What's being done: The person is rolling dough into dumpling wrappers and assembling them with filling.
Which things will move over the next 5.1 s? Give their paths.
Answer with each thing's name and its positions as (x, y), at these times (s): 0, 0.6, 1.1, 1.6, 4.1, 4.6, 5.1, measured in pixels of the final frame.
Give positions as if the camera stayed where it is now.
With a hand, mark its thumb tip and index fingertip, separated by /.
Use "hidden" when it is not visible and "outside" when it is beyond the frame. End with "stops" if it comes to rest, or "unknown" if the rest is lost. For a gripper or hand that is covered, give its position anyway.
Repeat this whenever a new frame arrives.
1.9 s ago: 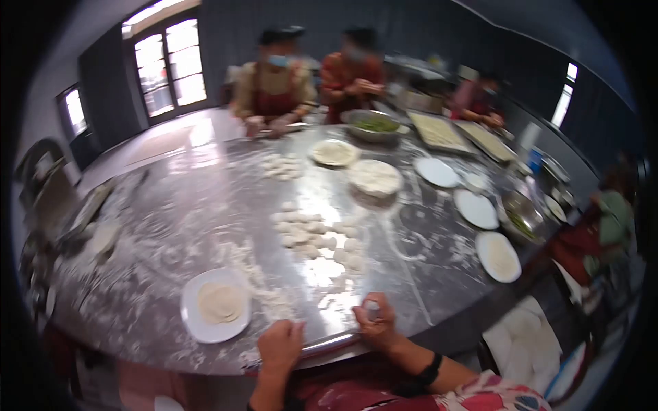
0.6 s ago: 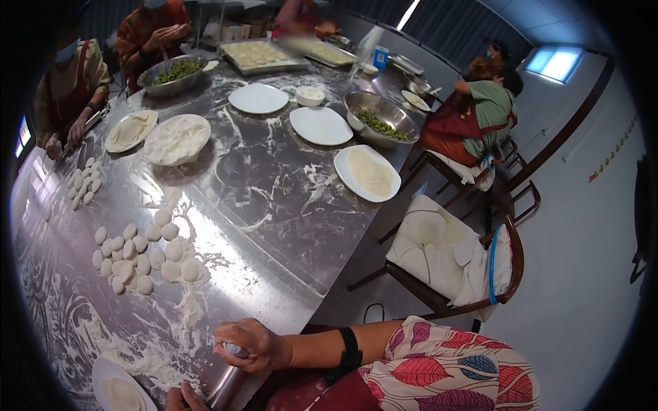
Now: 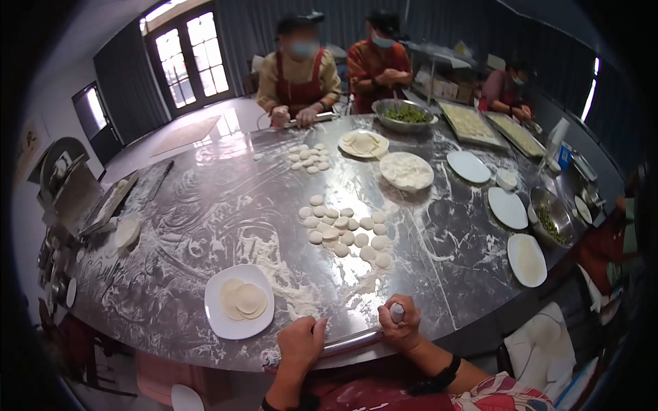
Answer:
left hand: (325, 320)/(315, 331) (329, 325)/(318, 334) (343, 339)/(324, 342) (337, 348)/(321, 344) unknown
right hand: (382, 308)/(391, 301) (387, 318)/(399, 297) (454, 309)/(466, 272) (435, 314)/(443, 306) unknown

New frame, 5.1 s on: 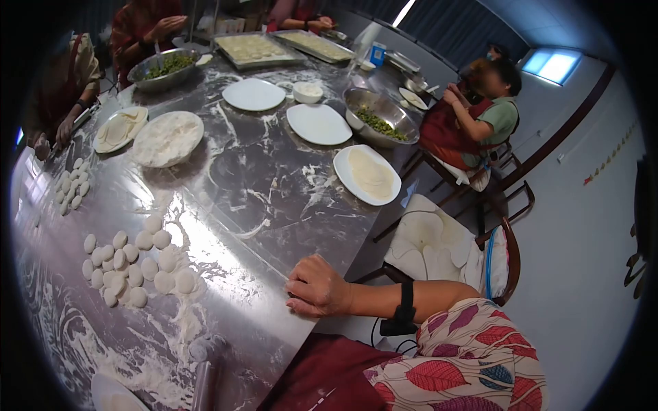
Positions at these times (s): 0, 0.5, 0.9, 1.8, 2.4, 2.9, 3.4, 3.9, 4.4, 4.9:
steel rolling pin with knob handle: (204, 396) (204, 396) (204, 396) (204, 396) (216, 400) outside (220, 410) (219, 408) outside (221, 406)
small round dough piece: (110, 298) (110, 298) (110, 298) (110, 298) (110, 298) (114, 302) (111, 298) (183, 375) (193, 384) (201, 392)

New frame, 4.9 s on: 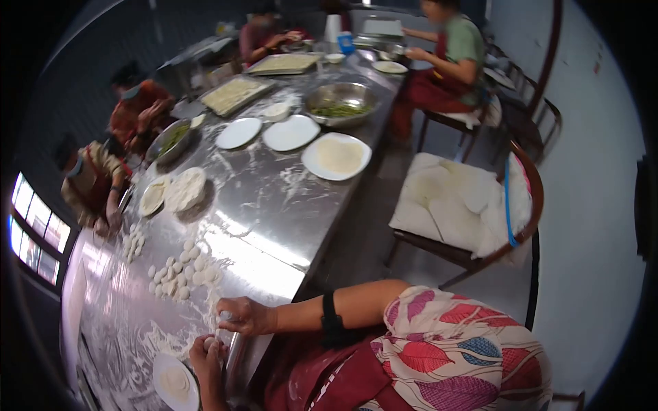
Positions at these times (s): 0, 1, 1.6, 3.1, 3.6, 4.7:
steel rolling pin with knob handle: (233, 360) (237, 355) (252, 358) (230, 348) (243, 353) (229, 350)
right hand: (222, 325)/(221, 313) (207, 310)/(201, 303) (228, 314)/(222, 306) (197, 307)/(189, 297) (215, 311)/(208, 300) (197, 307)/(189, 296)

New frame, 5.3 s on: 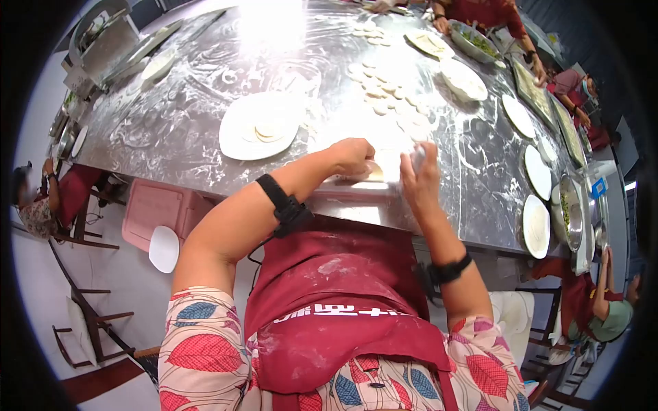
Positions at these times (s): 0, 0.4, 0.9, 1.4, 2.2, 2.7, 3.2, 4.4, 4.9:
steel rolling pin with knob handle: (347, 188) (345, 181) (346, 179) (329, 201) (351, 197) (362, 198) (354, 193) (344, 199) (350, 193)
small round dough piece: (372, 172) (374, 168) (368, 163) (263, 128) (273, 121) stops
small round dough piece: (380, 109) (380, 109) (380, 109) (380, 109) (380, 128) (380, 141) (353, 178) (359, 179) (362, 180)
left hand: (365, 165)/(365, 164) (370, 163)/(368, 160) (364, 166)/(361, 160) (267, 126)/(264, 117) (384, 110)/(385, 105) (377, 145)/(378, 136) (353, 175)/(352, 170) stops
right hand: (406, 154)/(418, 144) (403, 143)/(416, 133) (402, 140)/(412, 128) (409, 173)/(420, 165) (405, 176)/(416, 163) (407, 179)/(421, 166) (407, 166)/(417, 157) (406, 171)/(422, 160) (403, 169)/(417, 157)

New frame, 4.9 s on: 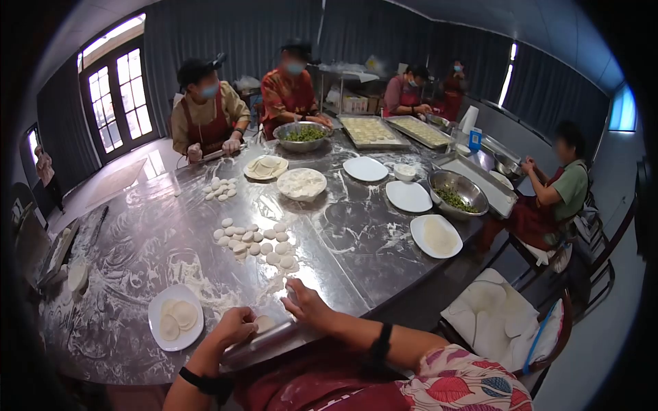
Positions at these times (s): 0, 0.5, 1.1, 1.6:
right hand: (283, 299)/(287, 285) (277, 291)/(281, 276) stops

